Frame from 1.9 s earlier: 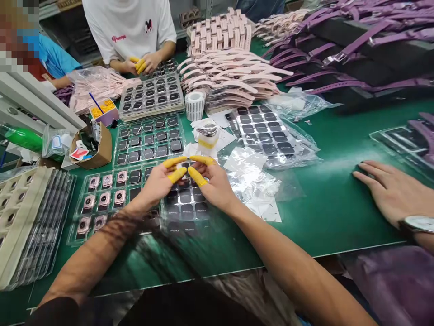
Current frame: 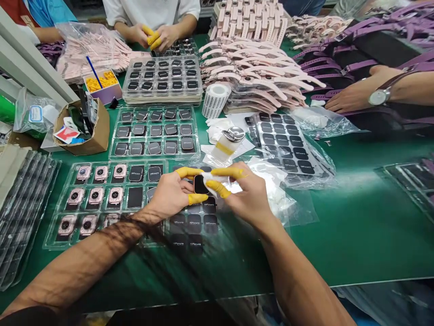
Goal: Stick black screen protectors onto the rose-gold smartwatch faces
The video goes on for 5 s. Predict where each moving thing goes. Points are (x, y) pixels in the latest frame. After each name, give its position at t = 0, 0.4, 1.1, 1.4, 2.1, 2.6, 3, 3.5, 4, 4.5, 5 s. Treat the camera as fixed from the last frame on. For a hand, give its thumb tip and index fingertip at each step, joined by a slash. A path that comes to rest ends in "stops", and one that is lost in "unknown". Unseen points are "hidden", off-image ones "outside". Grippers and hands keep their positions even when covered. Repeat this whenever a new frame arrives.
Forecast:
rose-gold smartwatch body: (201, 185) (204, 190) (202, 196) (201, 193) (203, 192) (203, 193) (203, 193) (203, 190) (134, 198) stops
rose-gold smartwatch body: hidden hidden hidden hidden hidden hidden hidden hidden (133, 225) (131, 230) (136, 207)
black screen protector: hidden hidden hidden (230, 208) (204, 193) (203, 193) (204, 193) (204, 190) (134, 198) stops
small white wiping cloth: (214, 181) (239, 226) hidden hidden hidden hidden hidden hidden hidden hidden hidden
left hand: (209, 203)/(204, 177) (211, 209)/(208, 183) (208, 214)/(209, 190) (210, 213)/(208, 187) (205, 207)/(205, 183) (204, 206)/(205, 185) (204, 207)/(206, 186) (213, 209)/(207, 185) (133, 189)/(133, 188) (128, 225)/(135, 215) (135, 211)/(142, 201)
right hand: (202, 182)/(203, 178) (217, 218)/(215, 200) (208, 238)/(193, 237) (214, 231)/(214, 228) (202, 192)/(209, 185) (201, 191)/(209, 185) (202, 189)/(209, 185) (203, 189)/(212, 179) (206, 188)/(202, 189) (203, 197)/(200, 194) (200, 195)/(198, 192)

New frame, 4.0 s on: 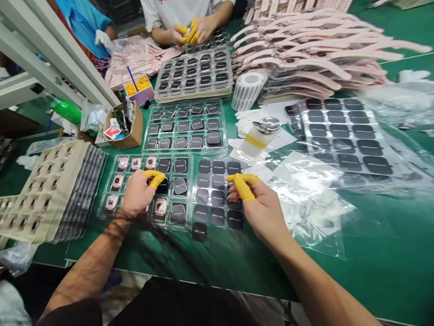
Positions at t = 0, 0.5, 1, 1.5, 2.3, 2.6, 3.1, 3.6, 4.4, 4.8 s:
rose-gold smartwatch body: (160, 208) (158, 212) (164, 191) (224, 187) (218, 189) (220, 189) (230, 189) (229, 189) (229, 194) (228, 195)
black screen protector: (199, 232) (199, 232) (199, 232) (199, 232) (199, 232) (199, 232) (199, 232) (214, 273) (227, 192) (228, 193)
left hand: (161, 177)/(162, 177) (157, 207)/(162, 199) (163, 194)/(168, 186) (233, 205)/(224, 177) (232, 209)/(226, 180) (231, 204)/(225, 181) (229, 208)/(231, 184) stops
right hand: (231, 179)/(227, 181) (227, 188)/(225, 186) (224, 185)/(223, 183) (225, 183)/(223, 181) (230, 190)/(228, 187) (233, 181)/(230, 179) (205, 228)/(202, 215) (231, 256)/(207, 251) (225, 188)/(233, 185) (226, 187)/(233, 184)

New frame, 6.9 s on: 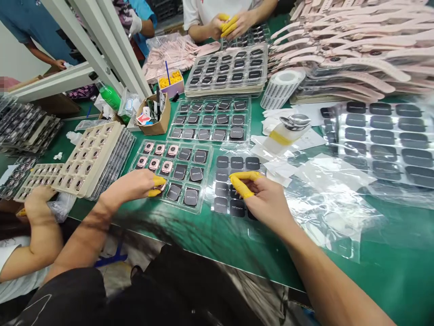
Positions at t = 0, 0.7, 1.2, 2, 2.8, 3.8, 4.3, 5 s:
rose-gold smartwatch body: (159, 187) (235, 172) (235, 170) (238, 173) (242, 176) (242, 181) (222, 176) (158, 188)
black screen protector: hidden hidden hidden hidden (260, 167) (243, 182) (222, 177) (158, 188)
left hand: (157, 189)/(160, 186) (236, 189)/(241, 167) (242, 188)/(238, 164) (246, 193)/(244, 169) (245, 191)/(247, 171) (242, 193)/(247, 174) (224, 165)/(222, 167) (166, 171)/(171, 167)
right hand: (232, 183)/(229, 181) (253, 172)/(250, 174) (272, 168)/(275, 168) (264, 195)/(264, 181) (262, 168)/(269, 166) (241, 175)/(250, 173) (257, 162)/(256, 167) (239, 178)/(239, 179)

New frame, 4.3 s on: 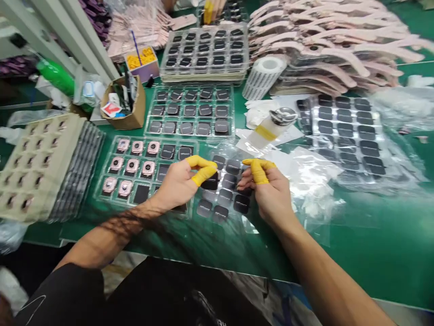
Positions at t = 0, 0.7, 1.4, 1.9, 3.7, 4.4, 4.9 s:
rose-gold smartwatch body: (210, 180) (138, 198) stops
rose-gold smartwatch body: (148, 168) (145, 171) (233, 169) (233, 178) (231, 171) (234, 171) (234, 175)
black screen protector: (210, 180) (138, 198) stops
black screen protector: hidden hidden hidden hidden (220, 207) (223, 207) (266, 277)
left hand: (214, 169)/(211, 170) (146, 176)/(151, 169) (257, 182)/(239, 162) (241, 196)/(239, 173) (242, 196)/(239, 171) stops
right hand: (247, 163)/(242, 166) (227, 179)/(226, 179) (244, 172)/(237, 170) (245, 177)/(242, 178) (224, 205)/(226, 199) (235, 202)/(229, 201) (270, 249)/(256, 249)

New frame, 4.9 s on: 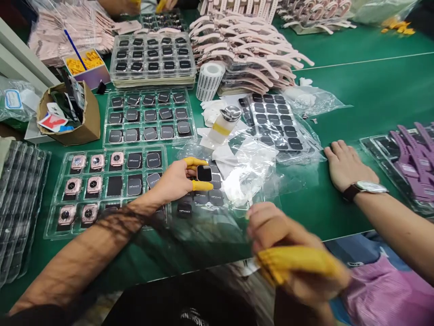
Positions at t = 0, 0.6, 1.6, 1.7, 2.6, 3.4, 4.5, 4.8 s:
rose-gold smartwatch body: (204, 173) (204, 175) (205, 176) (204, 174) (113, 186) stops
rose-gold smartwatch body: (117, 159) (117, 159) (117, 159) (117, 159) (116, 162) (204, 176) (201, 168) (204, 166)
black screen protector: (250, 265) (206, 174) (205, 176) (204, 174) (113, 186) stops
left hand: (214, 190)/(208, 165) (207, 188)/(207, 166) (211, 190)/(207, 168) (212, 183)/(208, 170) (117, 168)/(120, 162) (212, 191)/(207, 168) (211, 187)/(204, 163) (214, 182)/(206, 161)
right hand: (247, 238)/(236, 240) (205, 169)/(211, 167) (203, 167)/(208, 165) (210, 161)/(213, 159) (202, 180)/(200, 178) (213, 172)/(212, 175) (210, 161)/(210, 164) (188, 214)/(188, 196)

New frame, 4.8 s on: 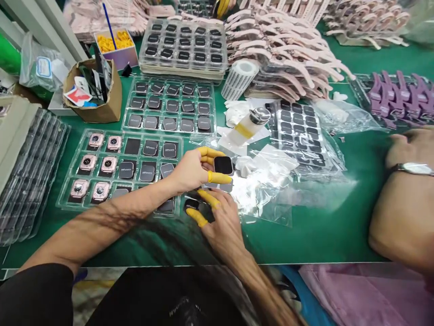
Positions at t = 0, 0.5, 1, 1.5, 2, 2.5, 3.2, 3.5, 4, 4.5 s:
rose-gold smartwatch body: (223, 165) (217, 168) (218, 170) (218, 173) (218, 173) (219, 173) (219, 171) stops
black screen protector: (191, 205) (195, 196) (196, 225) (219, 173) (220, 173) (220, 173) (220, 171) stops
left hand: (231, 183)/(225, 161) (222, 188)/(221, 165) (222, 188)/(220, 166) (216, 186)/(222, 167) (218, 187)/(222, 166) (218, 188)/(222, 167) (221, 186)/(222, 164) (219, 182)/(220, 168) (217, 184)/(219, 163) (217, 184)/(220, 162)
right hand: (196, 211)/(200, 192) (203, 201)/(201, 197) (217, 235)/(196, 236) (220, 173)/(226, 168) (223, 169)/(226, 167) (222, 171)/(226, 167) (227, 161)/(226, 159) (221, 170)/(227, 165) (224, 166)/(226, 166) (221, 167)/(224, 166)

